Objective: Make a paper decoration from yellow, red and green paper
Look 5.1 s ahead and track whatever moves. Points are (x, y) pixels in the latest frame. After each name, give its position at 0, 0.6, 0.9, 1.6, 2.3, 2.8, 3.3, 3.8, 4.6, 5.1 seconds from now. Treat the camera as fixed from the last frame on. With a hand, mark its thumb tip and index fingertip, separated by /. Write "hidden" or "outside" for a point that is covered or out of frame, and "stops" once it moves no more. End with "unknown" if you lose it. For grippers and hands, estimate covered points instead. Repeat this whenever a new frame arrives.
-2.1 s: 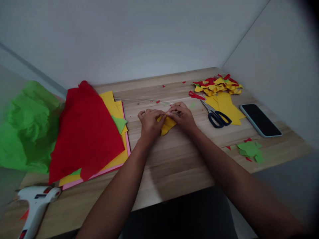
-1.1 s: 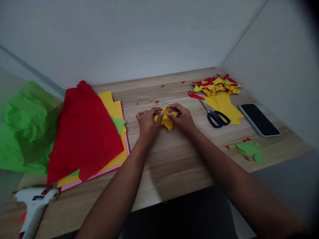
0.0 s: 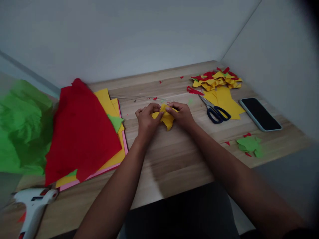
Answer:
right hand: (165, 108)/(165, 111) (163, 111)/(164, 108) (164, 109)/(163, 108) (164, 112)/(165, 106) (164, 111)/(165, 111) (165, 110)/(165, 111) (164, 113)/(164, 112) (165, 111)/(165, 111) (167, 109)/(165, 110) (169, 109)/(168, 103)

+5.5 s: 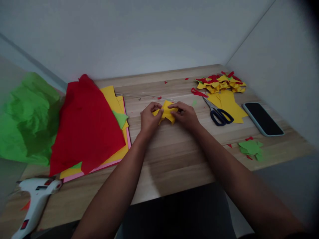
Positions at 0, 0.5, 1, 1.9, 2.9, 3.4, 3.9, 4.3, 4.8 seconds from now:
left hand: (162, 110)/(161, 107) (165, 111)/(168, 109) (166, 111)/(166, 110) (166, 112)/(167, 110) (163, 110)/(164, 111) (166, 110)/(166, 110) (165, 110)/(167, 110) (167, 110)/(168, 110) (169, 110)/(169, 112)
right hand: (172, 113)/(168, 109) (170, 113)/(168, 106) (170, 112)/(170, 102) (170, 113)/(169, 110) (170, 111)/(173, 101) (168, 111)/(170, 113) stops

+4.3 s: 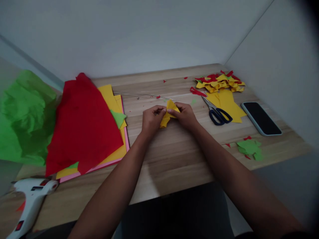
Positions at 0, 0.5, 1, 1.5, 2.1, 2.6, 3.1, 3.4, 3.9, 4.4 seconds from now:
left hand: (166, 110)/(167, 109) (167, 109)/(168, 112) (169, 111)/(170, 110) (168, 110)/(165, 107) (165, 110)/(160, 98) (166, 108)/(167, 105) (170, 111)/(170, 106) (168, 109)/(169, 107) (165, 106)/(166, 109) (167, 108)/(168, 109)

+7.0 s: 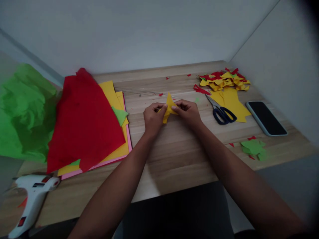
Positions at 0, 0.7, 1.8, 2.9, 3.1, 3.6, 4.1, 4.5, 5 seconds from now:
left hand: (167, 105)/(167, 107) (170, 106)/(170, 107) (168, 106)/(163, 96) (168, 109)/(163, 98) (168, 107)/(163, 97) stops
right hand: (172, 107)/(172, 108) (174, 106)/(175, 110) (174, 106)/(173, 106) (172, 108)/(171, 107) (172, 108)/(171, 108) (172, 107)/(173, 97) (172, 108)/(170, 106) stops

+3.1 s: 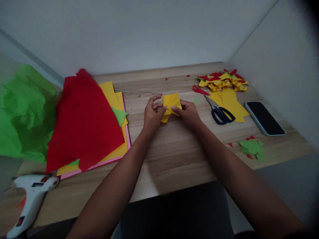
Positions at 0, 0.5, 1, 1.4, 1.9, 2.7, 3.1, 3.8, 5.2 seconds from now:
right hand: (171, 108)/(170, 108) (171, 107)/(172, 98) (171, 108)/(169, 106) (171, 107)/(169, 105) (171, 108)/(169, 105) (169, 110)/(168, 109) (170, 110)/(168, 111) (172, 110)/(169, 108) (178, 105)/(176, 105)

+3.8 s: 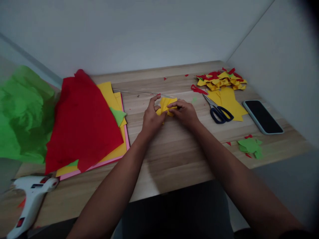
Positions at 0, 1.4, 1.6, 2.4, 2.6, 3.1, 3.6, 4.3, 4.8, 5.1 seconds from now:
folded yellow paper piece: (167, 107) (167, 106) (165, 105) (164, 103) (165, 105) (164, 102) (164, 103) (161, 102) (159, 106) (171, 114)
right hand: (170, 110)/(167, 108) (176, 104)/(174, 104) (176, 103)/(177, 96) (169, 108)/(168, 103) (169, 108)/(168, 104) (169, 107)/(168, 104) (170, 107)/(169, 106) (179, 103)/(180, 95) (178, 105)/(175, 102) (175, 107)/(173, 98)

